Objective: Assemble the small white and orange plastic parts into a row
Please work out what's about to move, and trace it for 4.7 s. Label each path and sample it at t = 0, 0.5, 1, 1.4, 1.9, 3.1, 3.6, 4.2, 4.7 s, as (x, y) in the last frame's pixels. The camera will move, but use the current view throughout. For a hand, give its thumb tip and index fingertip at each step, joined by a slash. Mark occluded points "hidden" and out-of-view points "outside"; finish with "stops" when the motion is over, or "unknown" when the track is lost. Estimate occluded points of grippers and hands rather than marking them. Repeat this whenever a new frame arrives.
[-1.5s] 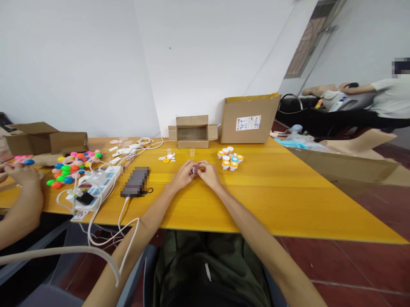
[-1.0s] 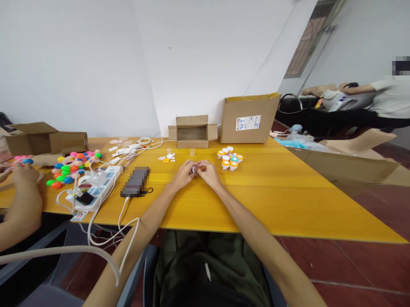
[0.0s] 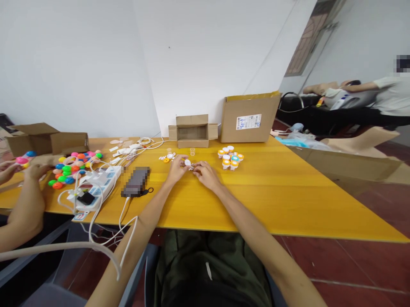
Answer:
left hand: (189, 166)/(188, 158) (196, 170)/(196, 164) (194, 171)/(197, 164) (195, 170)/(197, 164) (192, 169)/(193, 162) (196, 174)/(193, 165) (193, 178)/(193, 168) stops

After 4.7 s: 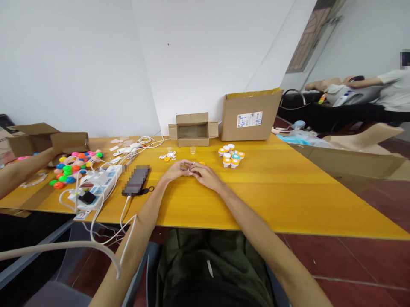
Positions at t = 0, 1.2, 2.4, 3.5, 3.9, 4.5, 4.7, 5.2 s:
right hand: (191, 173)/(186, 176) (191, 172)/(189, 175) (199, 169)/(198, 171) (192, 172)/(193, 172) (193, 172)/(192, 171) (197, 172)/(195, 172) (198, 171)/(196, 170) (195, 176)/(194, 175)

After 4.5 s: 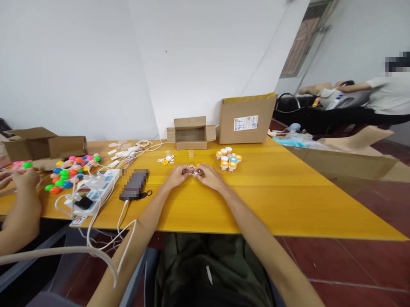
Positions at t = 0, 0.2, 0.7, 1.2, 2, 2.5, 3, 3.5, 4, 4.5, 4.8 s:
small white and orange plastic parts: (193, 171) (194, 171) (193, 172) (194, 171) (187, 164) (186, 160) (185, 159) (186, 160) stops
left hand: (191, 174)/(190, 175) (191, 174)/(191, 176) (189, 175)/(191, 177) (186, 166)/(187, 168) (180, 163)/(181, 166) (182, 166)/(184, 170) (183, 170)/(185, 171) (188, 173)/(189, 170) (190, 171)/(189, 162) stops
right hand: (195, 176)/(194, 175) (197, 175)/(195, 174) (193, 179)/(192, 179) (188, 179)/(189, 164) (182, 163)/(192, 150) (182, 158)/(190, 148) (181, 158)/(188, 148) (182, 152)/(187, 147) (188, 150)/(188, 148) (193, 150)/(191, 149) (198, 150)/(198, 148)

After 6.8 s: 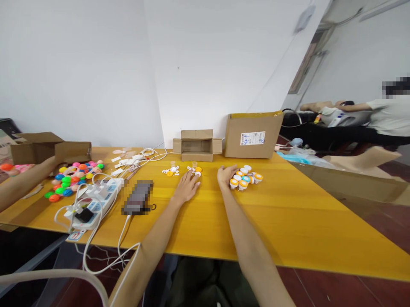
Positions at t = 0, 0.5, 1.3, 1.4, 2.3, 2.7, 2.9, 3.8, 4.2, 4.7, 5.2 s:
white and orange plastic toy: (234, 183) (233, 184) (233, 184) (233, 184) (233, 181) (224, 185) (220, 188) (211, 191) (208, 191) (200, 188) (204, 188)
left hand: (198, 183)/(199, 175) (197, 183)/(199, 176) (197, 183)/(198, 175) (197, 183)/(198, 175) (196, 182)/(199, 175) (197, 182)/(201, 174) (199, 182)/(203, 176) (213, 196)/(211, 191) (213, 200)/(207, 191) (207, 196)/(199, 188) (205, 188)/(203, 186)
right hand: (223, 166)/(236, 162) (217, 168)/(227, 162) (205, 180)/(209, 170) (205, 181)/(208, 171) (229, 183)/(227, 181) (222, 186)/(216, 186) (217, 188)/(213, 188) (209, 196)/(211, 191) (208, 190)/(208, 191) (200, 186)/(199, 188) (202, 192)/(202, 188)

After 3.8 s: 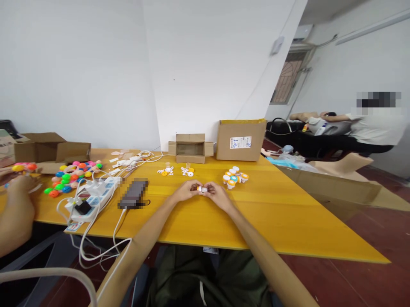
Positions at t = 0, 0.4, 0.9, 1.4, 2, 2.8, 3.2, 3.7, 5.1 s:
white and orange plastic toy: (202, 189) (199, 190) (193, 187) stops
left hand: (204, 194)/(203, 190) (204, 197)/(199, 189) (198, 193)/(192, 187) (196, 186)/(195, 185) (197, 184)/(194, 186) (199, 187)/(195, 186) (201, 194)/(197, 189) (201, 194)/(197, 188) (200, 193)/(196, 184)
right hand: (200, 193)/(202, 189) (199, 188)/(199, 189) (192, 184)/(192, 186) (194, 190)/(195, 187) (195, 186)/(196, 187) (196, 187)/(197, 183) (194, 189)/(192, 184) stops

